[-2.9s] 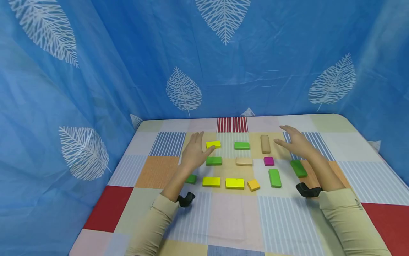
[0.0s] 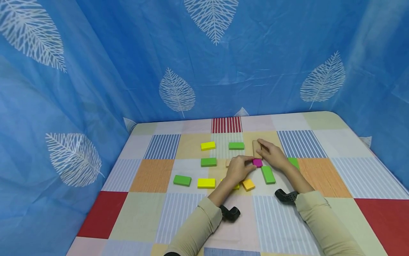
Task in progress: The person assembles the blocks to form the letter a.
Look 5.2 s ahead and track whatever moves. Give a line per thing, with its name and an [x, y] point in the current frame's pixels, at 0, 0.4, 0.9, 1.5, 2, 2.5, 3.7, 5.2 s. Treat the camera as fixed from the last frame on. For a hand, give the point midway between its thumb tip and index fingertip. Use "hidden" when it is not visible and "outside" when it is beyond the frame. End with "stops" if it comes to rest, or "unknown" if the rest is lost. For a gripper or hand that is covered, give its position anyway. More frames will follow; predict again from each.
left hand: [257, 162] [257, 161] [257, 162] [258, 162] [258, 163] [258, 163] [262, 168] [267, 180]

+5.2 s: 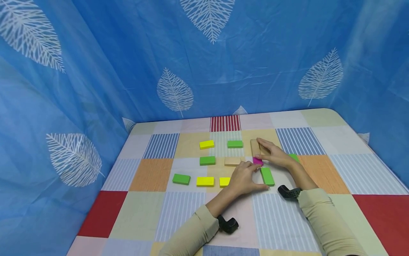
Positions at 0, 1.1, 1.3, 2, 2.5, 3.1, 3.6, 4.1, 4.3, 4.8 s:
green rectangular block: [267, 176] [259, 175] stops
left hand: [266, 178] [258, 176] stops

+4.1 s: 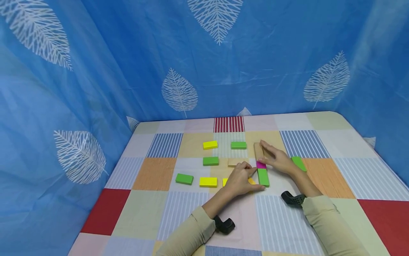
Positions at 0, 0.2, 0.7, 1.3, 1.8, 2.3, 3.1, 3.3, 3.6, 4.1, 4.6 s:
orange square block: [252, 181] [252, 181] [252, 181] [250, 183] [250, 183] [250, 182] [249, 184] [250, 189] stops
left hand: [262, 178] [262, 178] [262, 179] [257, 182] [256, 182] [256, 182] [254, 187] [255, 190] [248, 158] [237, 144] [242, 146]
right hand: [262, 150] [261, 154] [260, 161] [261, 162] unknown

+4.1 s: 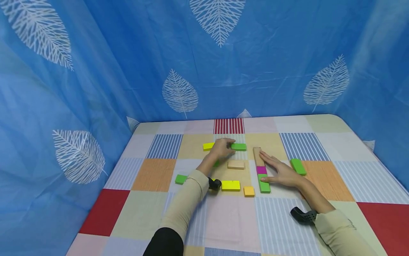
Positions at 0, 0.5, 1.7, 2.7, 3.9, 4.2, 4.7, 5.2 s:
yellow rectangular block: [209, 146] [209, 146] [209, 146] [211, 146] [230, 150] stops
left hand: [237, 146] [241, 148] [243, 148] [209, 147] [228, 149] stops

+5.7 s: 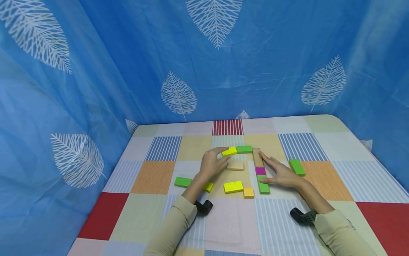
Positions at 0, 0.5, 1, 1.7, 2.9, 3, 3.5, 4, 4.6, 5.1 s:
plain wooden block: [235, 166] [235, 166] [242, 167] [248, 170] stops
green rectangular block: [209, 165] [209, 165] [209, 165] [209, 165] [209, 165] [209, 165] [210, 165] [214, 166] [230, 171] [231, 172]
left hand: [231, 152] [235, 167] [241, 167] [248, 171] [235, 165] [229, 162] [208, 163] [213, 166] [229, 173] [230, 173]

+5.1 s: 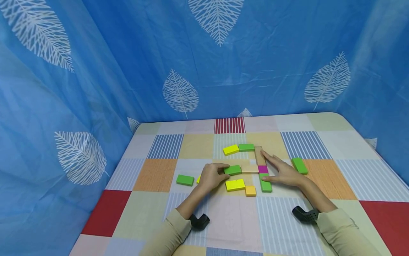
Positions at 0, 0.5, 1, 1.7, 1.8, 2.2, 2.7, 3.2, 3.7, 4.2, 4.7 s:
yellow rectangular block: [235, 185] [235, 185] [235, 185] [235, 185] [235, 185] [237, 187] [241, 199] stops
yellow rectangular block: [199, 180] [199, 180] [199, 180] [199, 180] [199, 180] [199, 180] [199, 180] [199, 180] [205, 181] [204, 181] [207, 174]
left hand: [231, 171] [232, 172] [231, 169] [238, 187] [238, 187] [240, 189] [243, 202] [229, 190] [210, 180] [208, 182] [209, 176]

